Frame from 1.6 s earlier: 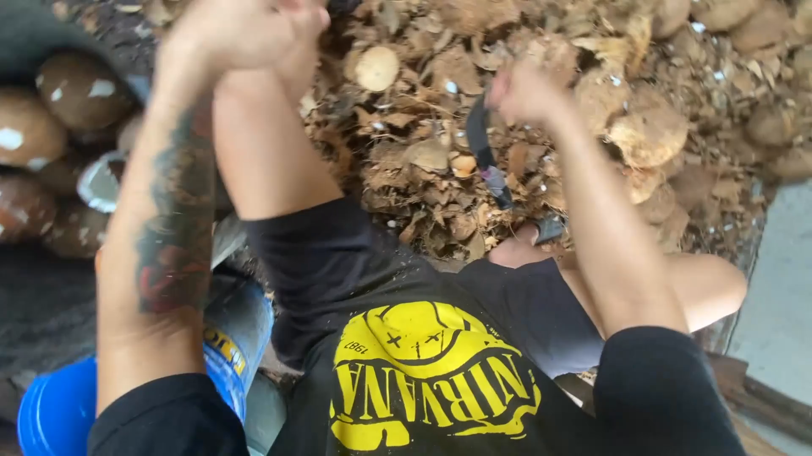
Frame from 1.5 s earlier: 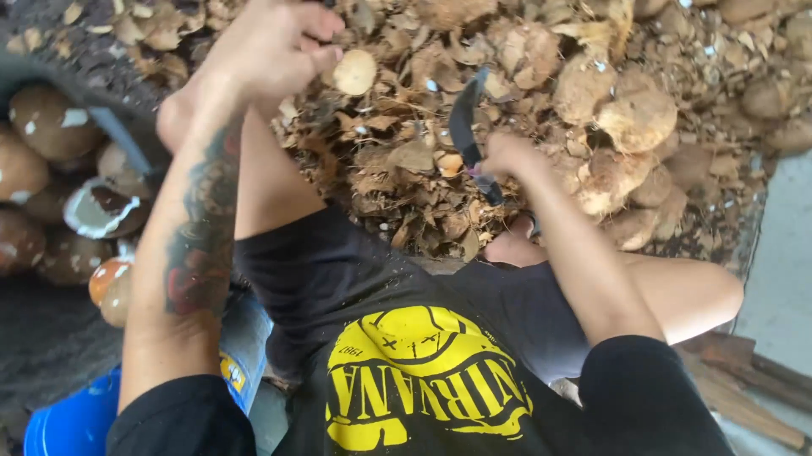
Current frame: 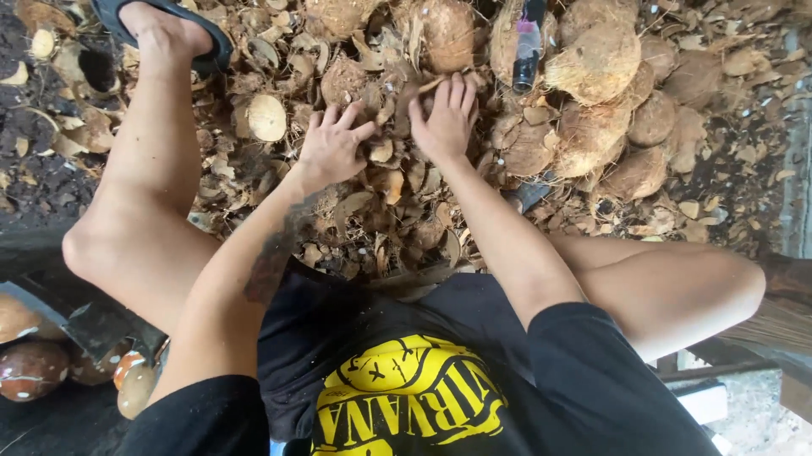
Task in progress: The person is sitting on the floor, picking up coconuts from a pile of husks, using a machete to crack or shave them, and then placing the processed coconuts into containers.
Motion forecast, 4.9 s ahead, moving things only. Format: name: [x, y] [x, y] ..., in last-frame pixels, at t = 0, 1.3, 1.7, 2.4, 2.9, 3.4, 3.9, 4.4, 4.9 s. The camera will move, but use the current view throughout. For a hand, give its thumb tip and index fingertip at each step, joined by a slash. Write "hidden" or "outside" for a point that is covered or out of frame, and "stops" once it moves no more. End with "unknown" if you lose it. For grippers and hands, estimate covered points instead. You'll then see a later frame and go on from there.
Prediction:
curved machete: [530, 25] [530, 25] [530, 25] [530, 25] [530, 25] [530, 25] [548, 6] [425, 192] [369, 227]
brown coconut: [344, 82] [344, 82] [344, 82] [344, 82] [344, 82] [360, 109] [295, 118] [303, 173] [305, 181]
tuft of coconut fiber: hidden hidden hidden hidden hidden hidden [361, 147] [346, 151] [351, 165]
left hand: [359, 154]/[371, 124] [367, 212]/[380, 175] [316, 211]/[317, 209] [287, 162]/[298, 149] [305, 122]/[310, 108] [385, 119]/[334, 75] [237, 100]/[293, 84] [242, 163]/[280, 148] [260, 167]/[269, 149]
right hand: [419, 96]/[446, 77] [417, 211]/[420, 199] [447, 206]/[447, 201] [371, 98]/[379, 67] [383, 218]/[375, 180] [497, 136]/[507, 139] [532, 65]/[537, 60] [391, 234]/[391, 229] [379, 250]/[381, 264]

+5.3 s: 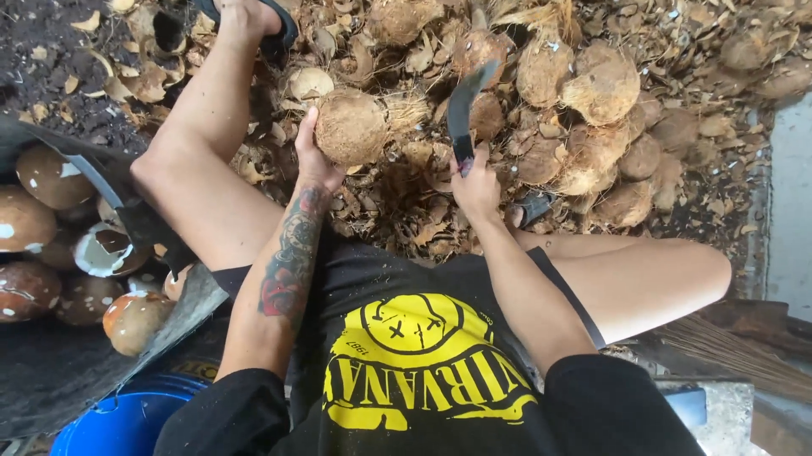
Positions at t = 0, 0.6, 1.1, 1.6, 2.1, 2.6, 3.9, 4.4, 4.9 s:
curved machete: [461, 124] [439, 113] [439, 113] [439, 113] [432, 118] [421, 84] [405, 183] [520, 170] [435, 133]
brown coconut: [350, 127] [385, 157] [364, 135] [337, 109] [333, 104] [342, 126] [351, 137] [353, 144] [359, 131]
tuft of coconut fiber: [405, 111] [437, 131] hidden hidden hidden hidden hidden hidden hidden
left hand: [307, 107]/[334, 102] [359, 124]/[379, 115] [339, 129]/[363, 122] [296, 97]/[334, 92] [283, 86]/[329, 75] [303, 98]/[333, 102] [322, 106]/[347, 110] [328, 113]/[355, 116] [329, 110]/[356, 111]
right hand: [452, 162]/[473, 156] [412, 136]/[423, 134] outside outside [451, 182]/[460, 161] [422, 198]/[429, 201] [406, 219]/[411, 221] [426, 239]/[434, 244] [414, 238]/[422, 245]

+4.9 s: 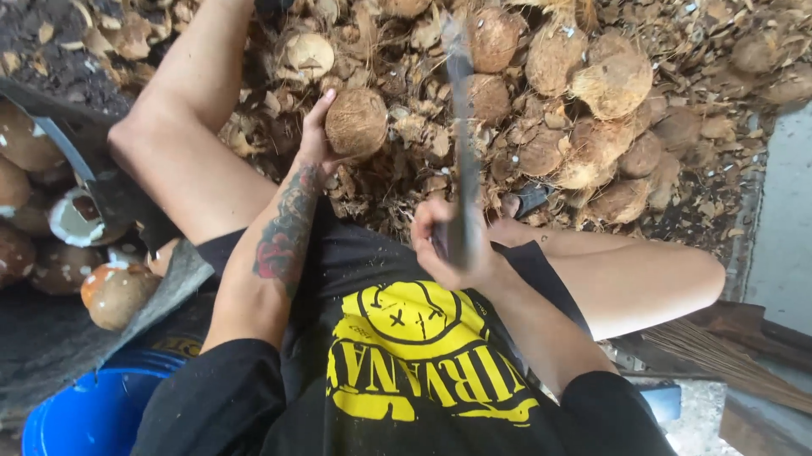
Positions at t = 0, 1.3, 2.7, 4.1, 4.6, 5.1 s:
curved machete: [462, 146] [409, 182] [491, 137] [411, 176] [407, 191] [394, 174]
brown coconut: [357, 122] [349, 130] [357, 136] [339, 109] [340, 129] [342, 129]
left hand: [326, 97]/[353, 99] [329, 96]/[345, 99] [324, 108]/[357, 109] [298, 85]/[334, 77] [320, 102]/[338, 94] [320, 113]/[338, 103]
right hand: [413, 238]/[421, 246] [414, 219]/[420, 222] [430, 236]/[437, 240] [413, 224]/[417, 223] [410, 222]/[414, 216] [411, 221]/[412, 227]

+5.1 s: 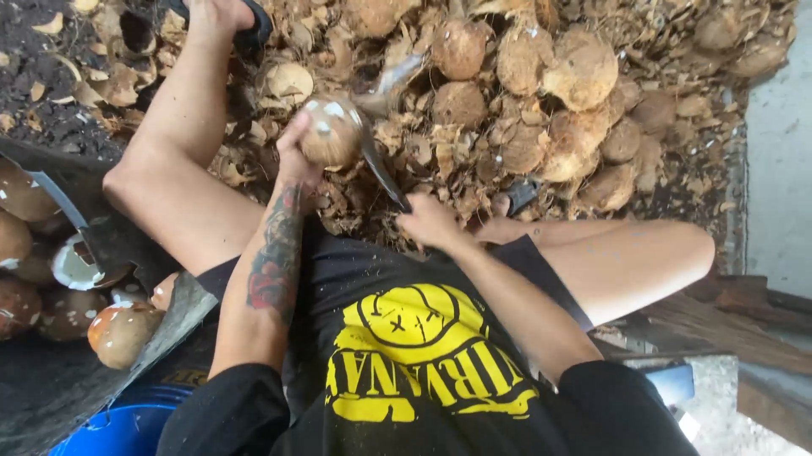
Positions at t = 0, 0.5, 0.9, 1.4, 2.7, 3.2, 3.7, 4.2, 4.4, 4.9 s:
curved machete: [382, 171] [550, 141] [395, 175] [404, 172] [419, 102] [385, 174] [405, 192] [397, 183] [429, 140] [387, 178]
left hand: [306, 117]/[324, 106] [300, 110]/[339, 105] [295, 97]/[319, 87] [295, 98]/[328, 96] [290, 102]/[330, 102] [304, 102]/[320, 93] [305, 103]/[334, 106] [309, 105]/[338, 105] [293, 107]/[327, 104] [312, 111]/[330, 92]
right hand: [404, 217]/[406, 222] [431, 215]/[443, 210] [409, 219]/[410, 217] [412, 223]/[412, 225] [415, 211]/[416, 197] [398, 221]/[400, 226] [403, 222]/[402, 224] [412, 221]/[412, 221] [426, 214]/[426, 223] [404, 223]/[405, 227]

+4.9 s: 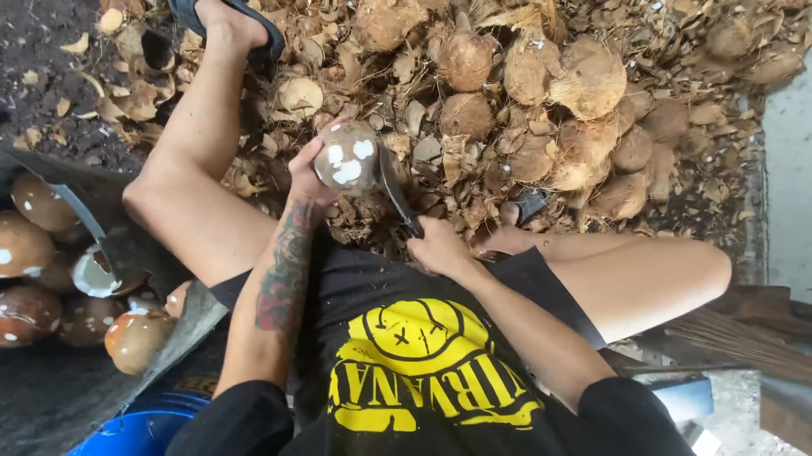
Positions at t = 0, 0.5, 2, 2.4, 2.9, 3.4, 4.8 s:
curved machete: [396, 194] [421, 205] [380, 187] [585, 224] [508, 164] [427, 163] [402, 170]
brown coconut: [348, 157] [339, 157] [326, 150] [341, 154] [339, 158] [342, 141] [342, 135]
left hand: [324, 131]/[341, 113] [307, 126]/[332, 120] [307, 127]/[316, 113] [325, 122]/[341, 129] [324, 126]/[338, 130] [319, 134]/[344, 121] [313, 113]/[343, 102]
right hand: [413, 238]/[414, 242] [423, 232]/[424, 242] [403, 222]/[408, 225] [430, 215]/[428, 220] [423, 217]/[425, 226] [407, 226]/[413, 225] [381, 241]/[382, 235]

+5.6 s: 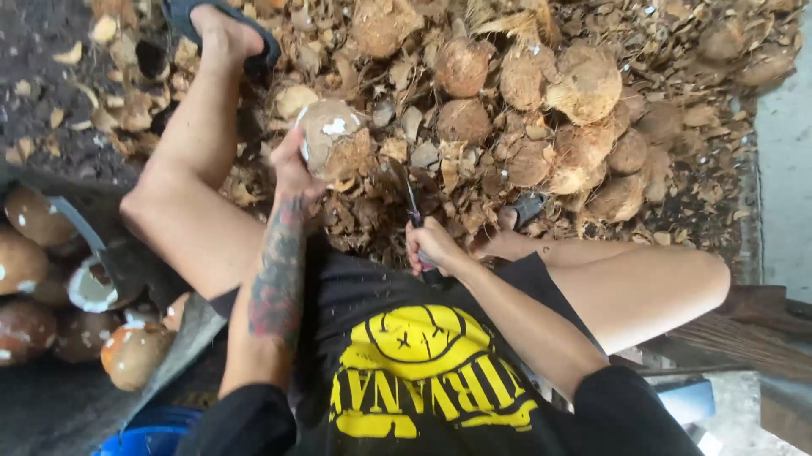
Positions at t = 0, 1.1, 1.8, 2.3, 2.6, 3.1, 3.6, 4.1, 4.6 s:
curved machete: [412, 203] [408, 203] [429, 171] [414, 201] [533, 227] [478, 135] [417, 186] [389, 186] [511, 107]
brown coconut: [335, 141] [338, 158] [346, 162] [348, 165] [344, 172] [347, 163] [346, 151] [351, 153] [321, 140]
left hand: [295, 121]/[324, 115] [307, 131]/[333, 129] [318, 141]/[335, 133] [320, 131]/[345, 131] [328, 136]/[350, 146] [318, 131]/[345, 133] [320, 129]/[342, 133] [331, 138]/[345, 135] [277, 130]/[319, 119]
right hand: [409, 238]/[411, 246] [416, 235]/[413, 236] [424, 225]/[425, 235] [416, 244]/[417, 249] [416, 231]/[423, 239] [427, 226]/[434, 239] [414, 238]/[419, 246] [409, 240]/[410, 242] [445, 182]/[453, 171]

